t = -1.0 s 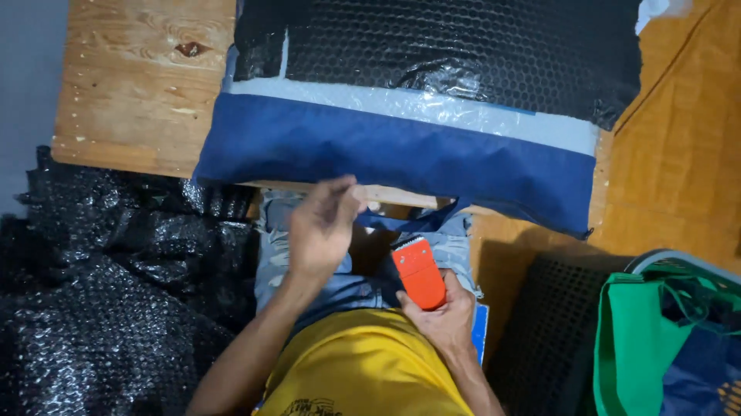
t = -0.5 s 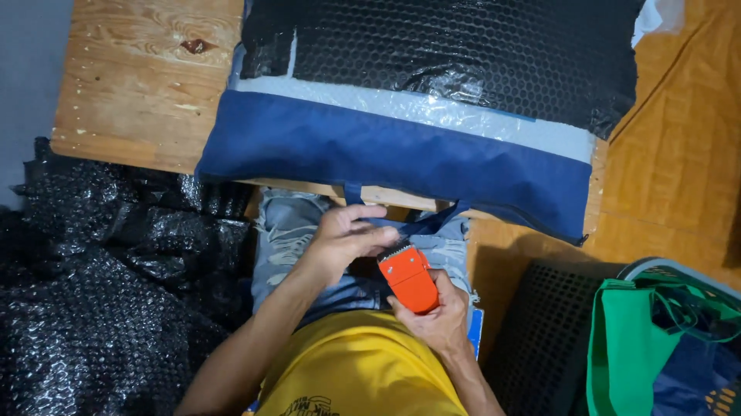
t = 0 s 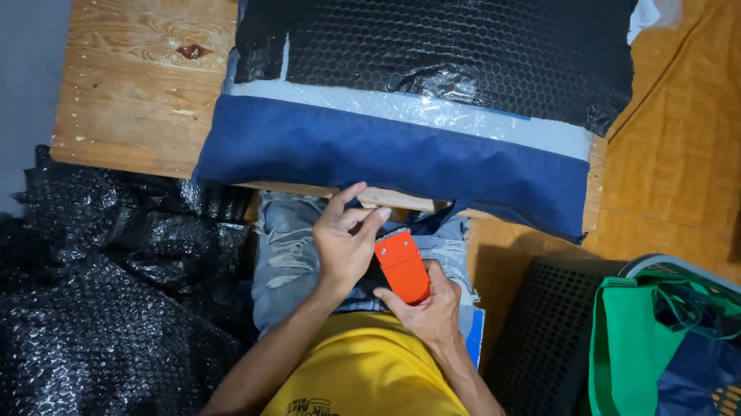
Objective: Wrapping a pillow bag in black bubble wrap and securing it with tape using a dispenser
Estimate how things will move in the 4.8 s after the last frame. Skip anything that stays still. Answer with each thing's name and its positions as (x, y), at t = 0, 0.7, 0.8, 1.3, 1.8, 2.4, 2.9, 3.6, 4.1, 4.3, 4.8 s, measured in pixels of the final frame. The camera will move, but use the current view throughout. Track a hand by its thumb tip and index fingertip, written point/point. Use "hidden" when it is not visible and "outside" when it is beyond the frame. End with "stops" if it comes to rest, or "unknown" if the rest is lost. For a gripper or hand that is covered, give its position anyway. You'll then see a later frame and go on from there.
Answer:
red tape dispenser: (402, 266) (405, 264) (404, 266) (402, 263) (401, 266) (400, 262) (406, 261) (543, 283) (618, 167) (617, 167) (608, 184)
piece of clear tape: hidden (390, 213) (390, 211) (385, 209) (381, 208) (381, 207) hidden hidden (441, 176) (424, 165) (402, 172)
left hand: (382, 214)/(377, 218) (381, 202)/(371, 194) (379, 201)/(365, 186) (377, 199)/(360, 176) (372, 196)/(363, 184) (376, 200)/(363, 180) (393, 234)/(392, 224) (496, 318)/(506, 314) (422, 249)/(425, 185) (397, 228)/(407, 171) (337, 212)/(380, 159)
right hand: (378, 292)/(411, 279) (387, 292)/(410, 265) (387, 292)/(410, 257) (378, 295)/(410, 262) (383, 290)/(410, 264) (390, 285)/(412, 266) (397, 282)/(414, 268) (507, 299)/(537, 290) (598, 181)/(631, 182) (596, 183)/(622, 183) (459, 180)/(452, 158)

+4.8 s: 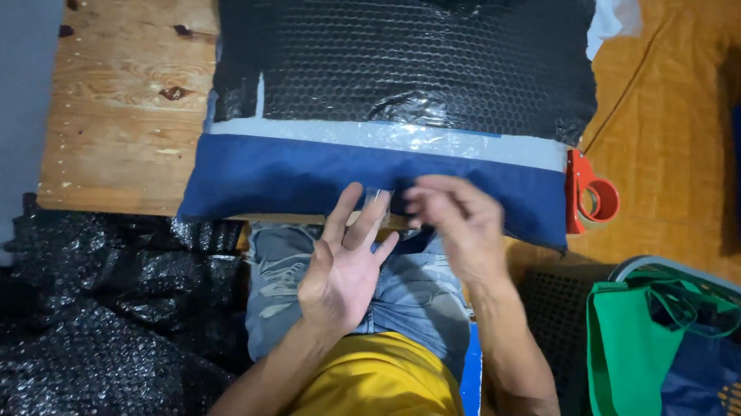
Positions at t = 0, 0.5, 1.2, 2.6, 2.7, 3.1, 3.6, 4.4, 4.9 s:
piece of clear tape: (377, 201) (349, 196) (359, 127) (248, 106) (248, 106) (250, 106) stops
left hand: (316, 245)/(356, 189) (343, 265)/(307, 181) (290, 161)/(194, 133) (283, 152)/(227, 113) (283, 151)/(235, 114) (284, 150)/(232, 110) (284, 149)/(239, 112) (291, 152)/(242, 111) (284, 167)/(230, 126)
right hand: (435, 203)/(427, 182) (363, 195)/(368, 189) (366, 116)/(369, 112) (270, 107)/(266, 108) (271, 106)/(266, 108) (274, 106)/(269, 110) (258, 101)/(241, 65) (288, 109)/(268, 53) (248, 113)/(273, 52)

